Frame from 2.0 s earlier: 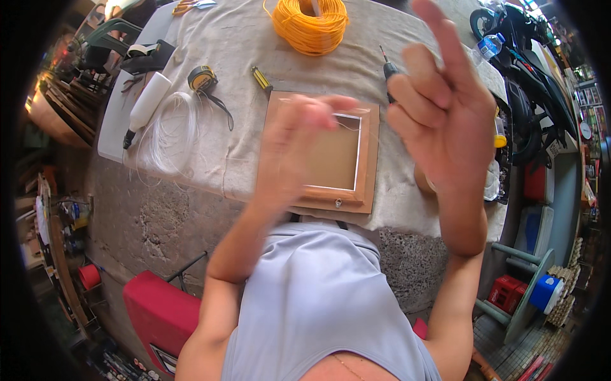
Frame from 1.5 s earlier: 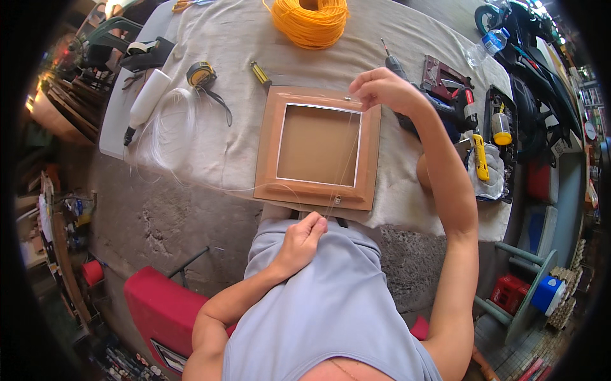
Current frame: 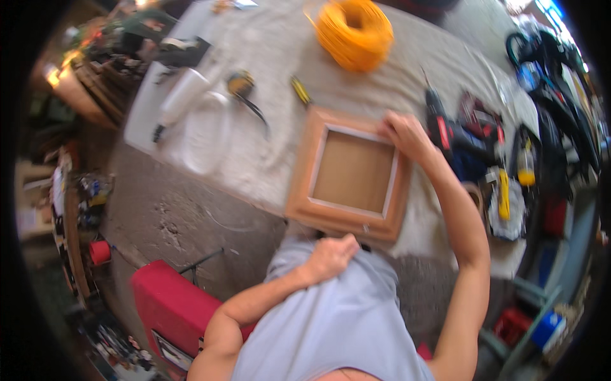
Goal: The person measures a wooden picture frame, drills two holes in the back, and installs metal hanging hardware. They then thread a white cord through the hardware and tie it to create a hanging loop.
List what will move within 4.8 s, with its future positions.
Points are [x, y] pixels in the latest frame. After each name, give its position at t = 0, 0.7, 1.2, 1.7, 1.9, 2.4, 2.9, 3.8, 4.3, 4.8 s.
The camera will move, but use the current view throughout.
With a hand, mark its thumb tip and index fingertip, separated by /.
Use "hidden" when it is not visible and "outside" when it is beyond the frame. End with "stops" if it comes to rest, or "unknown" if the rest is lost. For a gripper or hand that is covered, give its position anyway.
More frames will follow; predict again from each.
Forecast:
length of clear white nylon cord: [367, 191] [361, 195] [342, 196] [350, 190] [355, 189] [365, 189] [373, 202] [351, 144] [339, 134] [307, 193]
left hand: [357, 247]/[348, 248] [332, 244]/[327, 251] [335, 250]/[329, 252] [309, 236]/[306, 239] [319, 234]/[317, 240] [339, 255]/[330, 256] [341, 244]/[330, 245] [328, 194]/[326, 194] [311, 188]/[311, 190] [254, 161]/[256, 170]
right hand: [381, 126]/[388, 127] [406, 126]/[401, 120] [352, 162]/[356, 144] [403, 137]/[396, 143] [412, 122]/[409, 128] [386, 129]/[384, 124] [407, 137]/[395, 111] [349, 203]/[348, 191] [335, 186]/[327, 179] [440, 198]/[443, 189]

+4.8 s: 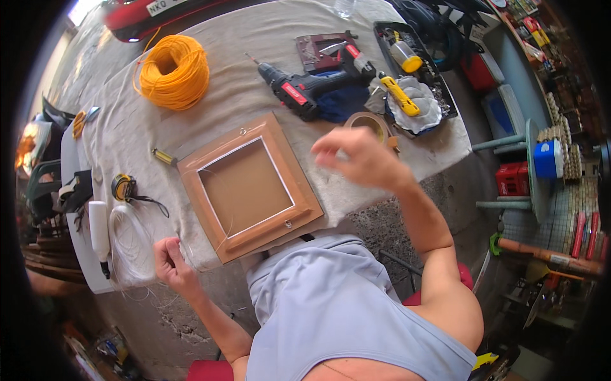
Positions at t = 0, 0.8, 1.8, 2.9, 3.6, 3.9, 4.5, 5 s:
length of clear white nylon cord: [225, 233] [232, 207] [231, 216] [212, 189] [211, 215] [273, 210] [217, 200] [255, 189]
large yellow utility knife: [400, 96] [328, 130] [258, 176] [395, 106] stops
left hand: [169, 241]/[177, 246] [202, 207]/[207, 212] [205, 199]/[208, 205] [210, 216]/[216, 207] [179, 256]/[156, 243] [231, 224]/[229, 221] [305, 253]/[292, 255] [271, 240]/[274, 224]
right hand: [325, 153]/[324, 143] [343, 141]/[318, 112] [294, 176]/[267, 166] [286, 180]/[276, 168] [242, 185]/[230, 182] [383, 104]/[371, 110] [240, 194]/[241, 211] [265, 153]/[259, 168]

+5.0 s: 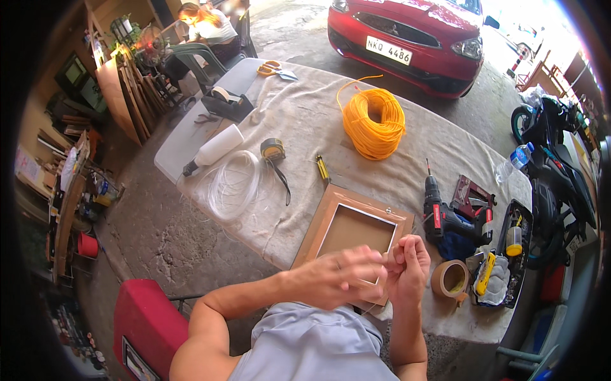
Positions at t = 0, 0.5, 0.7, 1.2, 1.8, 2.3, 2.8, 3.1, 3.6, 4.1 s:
length of clear white nylon cord: [387, 255] [367, 244] [354, 254] [369, 260] [369, 259] [362, 257] [373, 241] [352, 262] [356, 262] [358, 262]
left hand: [363, 291]/[379, 284] [356, 253]/[360, 244] [354, 246]/[356, 238] [364, 261]/[366, 253] [359, 264]/[368, 256] [358, 262]/[364, 253] [372, 224]/[374, 214] [383, 210]/[387, 207] stops
right hand: [409, 241]/[398, 246] [357, 262]/[353, 259] [351, 267]/[346, 265] [362, 264]/[353, 261] [364, 265]/[357, 267] [363, 265]/[356, 262] [388, 235]/[384, 237] [394, 221]/[393, 221] [391, 214]/[393, 216] [390, 211]/[392, 212]

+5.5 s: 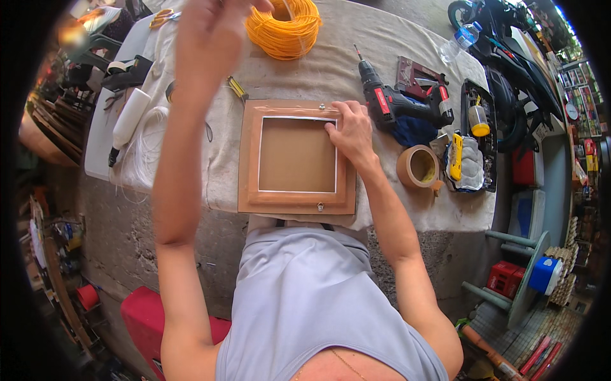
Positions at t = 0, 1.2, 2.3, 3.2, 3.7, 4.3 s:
length of clear white nylon cord: [301, 81] [317, 201] [325, 185] [322, 132] [323, 127] [321, 124]
left hand: outside [321, 108]/[326, 101] [315, 105]/[314, 100] [312, 150]/[316, 151] [310, 151]/[311, 147] [311, 162]/[314, 144]
right hand: [330, 125]/[335, 105] [335, 110]/[337, 114] [325, 108]/[331, 102] [333, 157]/[341, 148] [322, 148]/[319, 151] [323, 145]/[319, 144]

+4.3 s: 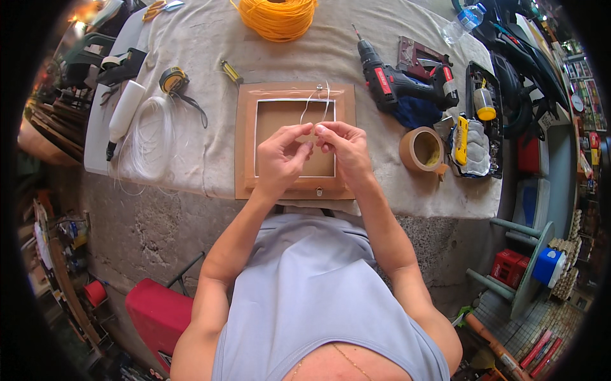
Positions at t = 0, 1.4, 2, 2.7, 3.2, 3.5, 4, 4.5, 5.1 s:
length of clear white nylon cord: [318, 105] [312, 117] [317, 133] [322, 141] [324, 142] [322, 147] [318, 147] [317, 133] [313, 122]
left hand: [308, 145]/[310, 126] [317, 179]/[297, 137] [317, 192]/[307, 151] [316, 156]/[302, 126] [307, 100]/[310, 92] [307, 100]/[310, 89] [307, 100]/[308, 90] [317, 144]/[319, 143] [298, 147]/[306, 150]
right hand: [320, 127]/[316, 127] [315, 156]/[317, 150] [312, 206]/[315, 202] [336, 184]/[329, 183] [323, 180]/[330, 202] [318, 194]/[328, 213] [309, 200]/[321, 215] [323, 211]/[318, 196] [345, 168]/[337, 176]

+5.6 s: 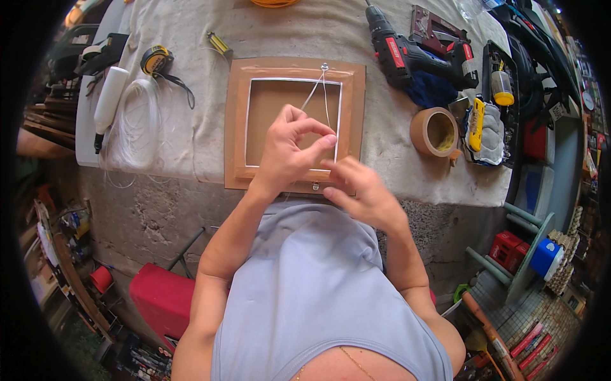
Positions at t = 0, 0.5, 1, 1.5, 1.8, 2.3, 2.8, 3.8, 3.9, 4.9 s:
length of clear white nylon cord: [319, 100] [327, 95] [322, 113] [329, 111] [315, 120] [327, 118] [317, 137] [327, 144] [329, 140] [328, 137]
left hand: [328, 138]/[325, 138] [315, 148]/[316, 146] [307, 128]/[315, 133] [323, 162]/[323, 157] [292, 143]/[298, 151] [322, 175]/[322, 170] [299, 167]/[307, 176] [314, 205]/[311, 200] [313, 208]/[316, 201] [314, 214]/[317, 213]
right hand: [331, 181]/[327, 171] [329, 102]/[317, 111] [324, 198]/[320, 202] [327, 119]/[320, 135] [342, 177]/[337, 190] [323, 137]/[321, 151] [305, 228]/[305, 231] [327, 187]/[326, 198] [325, 169]/[322, 186] [315, 181]/[314, 197]

